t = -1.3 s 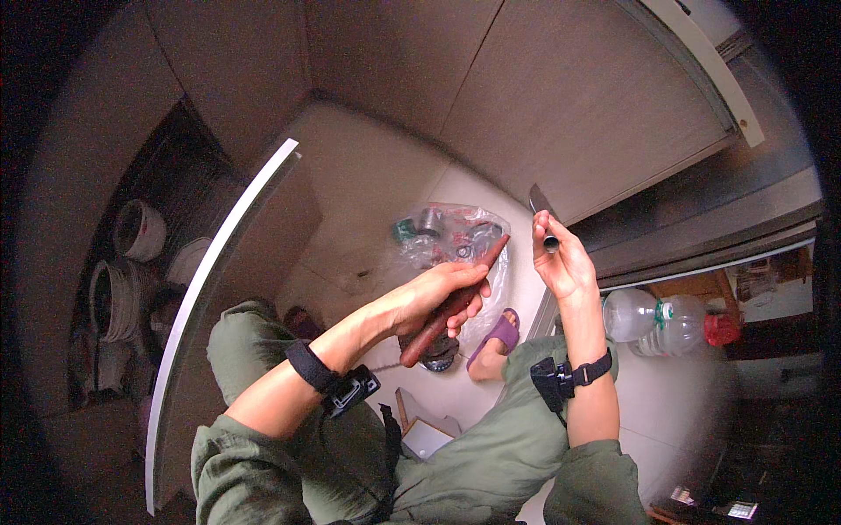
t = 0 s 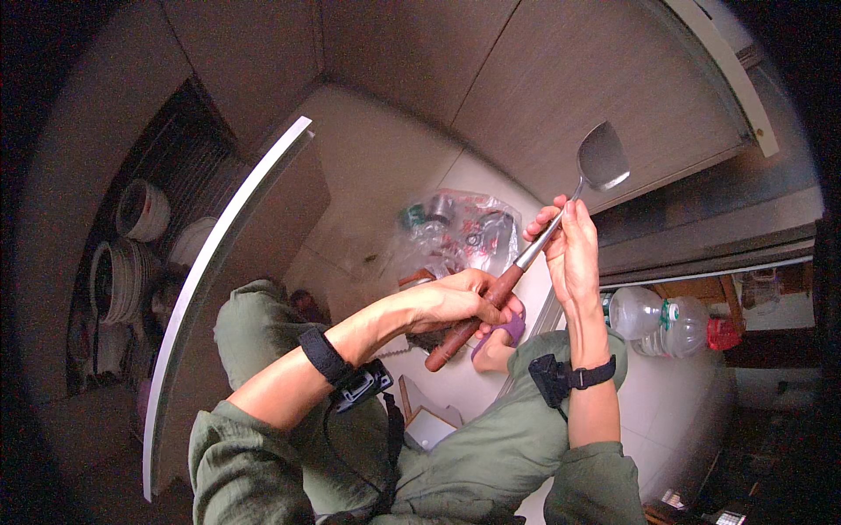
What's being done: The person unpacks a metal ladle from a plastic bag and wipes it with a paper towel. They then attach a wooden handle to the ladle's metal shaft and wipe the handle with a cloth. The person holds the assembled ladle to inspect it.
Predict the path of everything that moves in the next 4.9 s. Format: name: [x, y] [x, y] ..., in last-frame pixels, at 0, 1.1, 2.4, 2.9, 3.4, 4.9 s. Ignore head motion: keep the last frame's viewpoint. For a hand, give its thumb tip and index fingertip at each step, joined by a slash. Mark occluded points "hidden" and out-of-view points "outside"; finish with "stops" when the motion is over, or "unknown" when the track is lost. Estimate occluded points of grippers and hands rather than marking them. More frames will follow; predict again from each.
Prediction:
reddish-brown wooden handle: [481, 310] [493, 308] [497, 303] [495, 293] [486, 283] [517, 305]
metal ladle head with shaft: [582, 188] [589, 178] [594, 184] [601, 174] [601, 175] [608, 220]
left hand: [513, 321]/[518, 311] [517, 325]/[494, 337] [514, 315]/[493, 336] [505, 306]/[489, 320] [493, 292]/[485, 290] [528, 335]/[497, 343]
right hand: [572, 202]/[557, 201] [593, 185]/[583, 205] [596, 189]/[580, 213] [599, 189]/[572, 195] [584, 187]/[555, 178] [605, 203]/[613, 228]

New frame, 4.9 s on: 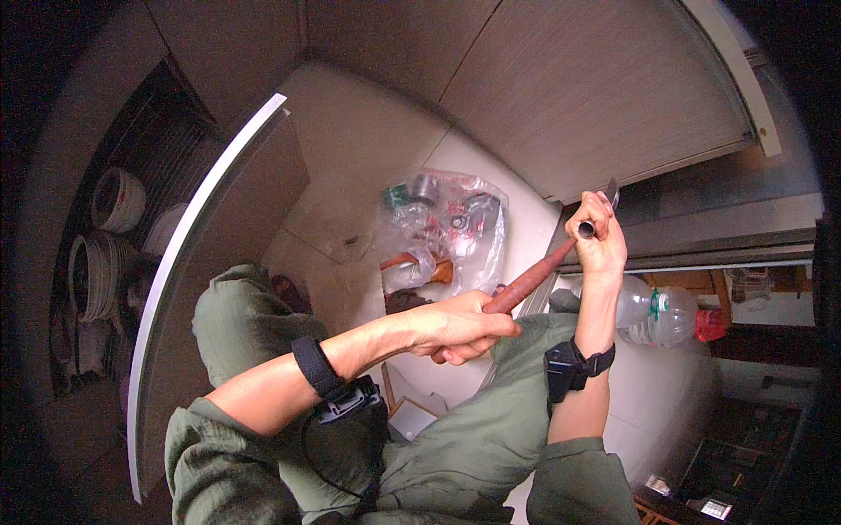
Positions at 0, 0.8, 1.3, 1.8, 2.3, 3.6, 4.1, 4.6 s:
reddish-brown wooden handle: [509, 297] [502, 287] [503, 288] [501, 290] [498, 290] [480, 280] [488, 283] [486, 309]
metal ladle head with shaft: [605, 207] [595, 196] [592, 198] [598, 188] [614, 171] [594, 158] [569, 139] [462, 122]
left hand: [519, 329]/[487, 337] [508, 315]/[492, 332] [511, 315]/[492, 329] [505, 320]/[491, 331] [512, 317]/[493, 328] [492, 296]/[477, 308] [504, 299]/[477, 311] [437, 144]/[461, 157]
right hand: [602, 190]/[609, 216] [593, 186]/[601, 207] [591, 189]/[598, 203] [596, 185]/[589, 196] [596, 180]/[576, 190] [580, 181]/[554, 200] [545, 180]/[523, 183] [463, 217]/[455, 222]

